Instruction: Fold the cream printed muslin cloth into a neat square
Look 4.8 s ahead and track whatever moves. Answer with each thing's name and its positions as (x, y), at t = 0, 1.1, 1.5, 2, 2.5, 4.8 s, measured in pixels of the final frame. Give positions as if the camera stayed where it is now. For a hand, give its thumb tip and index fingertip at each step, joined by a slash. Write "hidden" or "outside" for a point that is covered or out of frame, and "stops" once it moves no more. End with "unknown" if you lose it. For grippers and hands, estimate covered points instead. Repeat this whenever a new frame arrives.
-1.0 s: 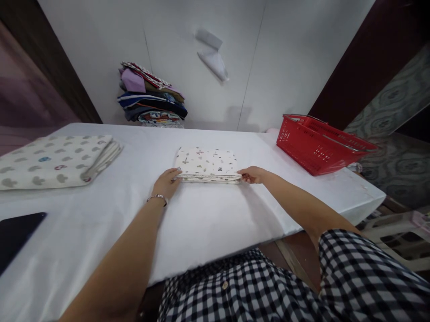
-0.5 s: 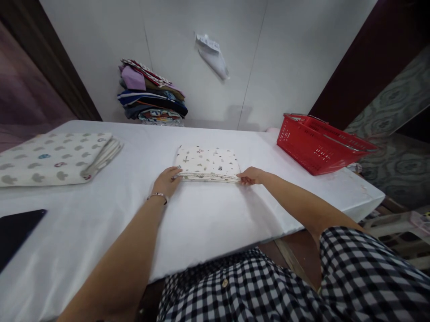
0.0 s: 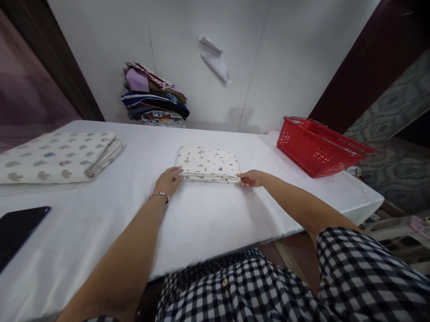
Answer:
cream muslin cloth with small print: (208, 164) (210, 165) (211, 165) (211, 165) (208, 163) (220, 166)
left hand: (182, 177)/(184, 171) (180, 178)/(183, 173) (179, 179)/(184, 173) (180, 181)/(184, 169) (197, 174)/(197, 174) (196, 164)/(190, 166)

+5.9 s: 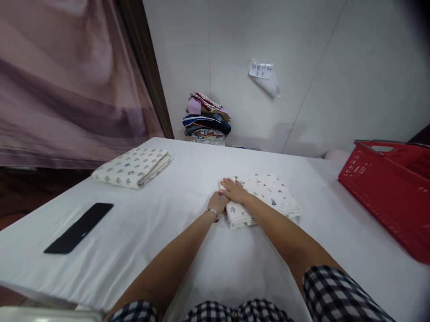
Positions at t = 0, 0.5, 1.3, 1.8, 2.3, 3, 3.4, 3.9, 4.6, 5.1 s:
cream muslin cloth with small print: (260, 199) (245, 196) stops
left hand: (229, 197)/(224, 194) (216, 190)/(208, 183) (219, 216)/(221, 211) (230, 216)/(232, 211) stops
right hand: (220, 190)/(220, 183) (237, 220)/(237, 203) (273, 222)/(270, 209) (278, 219)/(272, 212) (278, 218)/(272, 213) (278, 216)/(270, 213) (280, 215)/(274, 213) (278, 219)/(273, 216) stops

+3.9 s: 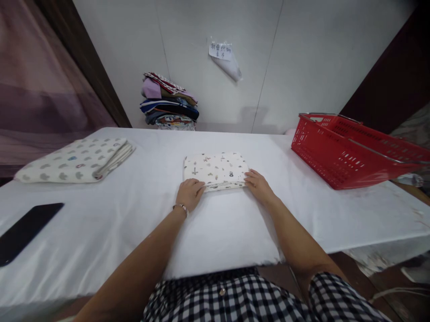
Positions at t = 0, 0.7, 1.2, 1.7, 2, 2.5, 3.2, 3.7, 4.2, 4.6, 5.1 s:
left hand: (204, 187)/(205, 186) (204, 187)/(205, 187) (204, 188)/(205, 186) (199, 190)/(200, 185) (191, 190)/(196, 188) (190, 193)/(192, 190) (192, 194)/(193, 188) (192, 189)/(193, 189) stops
right hand: (246, 183)/(242, 182) (248, 181)/(244, 181) (248, 183)/(243, 183) (250, 185)/(243, 181) (250, 185)/(243, 181) (250, 186)/(244, 181) (247, 186)/(243, 179) (217, 190)/(215, 192) (204, 191)/(202, 193) (204, 192)/(202, 196) (198, 192)/(197, 194)

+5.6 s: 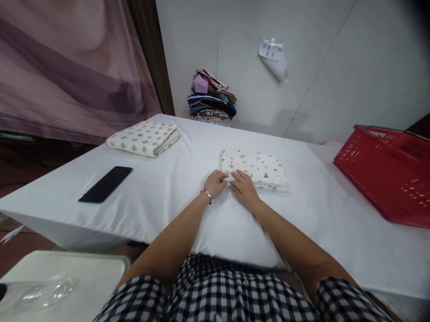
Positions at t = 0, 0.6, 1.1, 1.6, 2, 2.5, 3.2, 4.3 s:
left hand: (225, 181)/(229, 178) (222, 182)/(227, 179) (231, 181)/(233, 178) (231, 181)/(235, 182) (232, 181)/(235, 181) (234, 183)/(236, 185) (232, 185)/(234, 185) (231, 181)/(232, 180)
right hand: (233, 185)/(229, 186) (248, 189)/(241, 187) (258, 185)/(254, 183) (250, 184)/(246, 185) (248, 183)/(244, 183) (248, 184)/(244, 185) (245, 186)/(242, 187) (255, 184)/(250, 183)

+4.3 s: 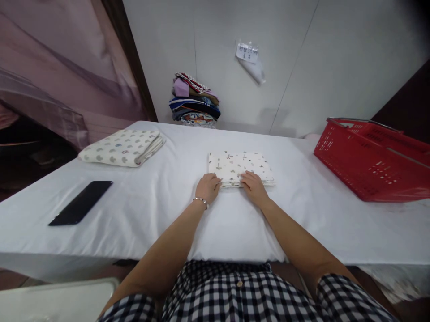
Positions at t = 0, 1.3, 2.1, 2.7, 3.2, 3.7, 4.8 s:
left hand: (220, 183)/(221, 182) (216, 183)/(220, 178) (219, 184)/(221, 175) (213, 177)/(215, 180) (213, 175)/(211, 172) (225, 177)/(222, 169) (208, 153)/(211, 152)
right hand: (243, 183)/(239, 183) (246, 186)/(241, 179) (269, 178)/(272, 181) unknown

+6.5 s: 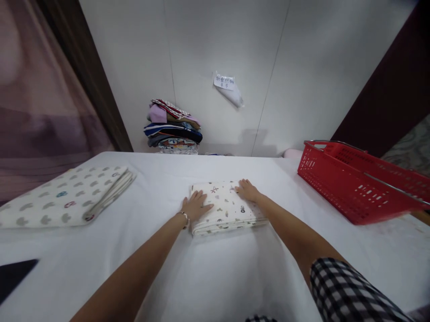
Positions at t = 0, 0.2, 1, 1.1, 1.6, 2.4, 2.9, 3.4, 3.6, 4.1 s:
left hand: (213, 206)/(207, 195) (215, 214)/(210, 201) (200, 216)/(191, 207) (201, 216)/(190, 206) (199, 212)/(187, 204) (187, 212)/(179, 208) (184, 227)/(188, 219) (191, 229)/(197, 223) (191, 229)/(197, 224) (194, 230)/(198, 224)
right hand: (236, 188)/(240, 182) (239, 194)/(242, 184) (254, 202)/(258, 202) (253, 204)/(257, 205) (254, 205)/(255, 208) (254, 216)/(259, 204) (242, 234)/(236, 231) (225, 233)/(221, 232) (220, 232)/(217, 230) (220, 228)/(218, 231)

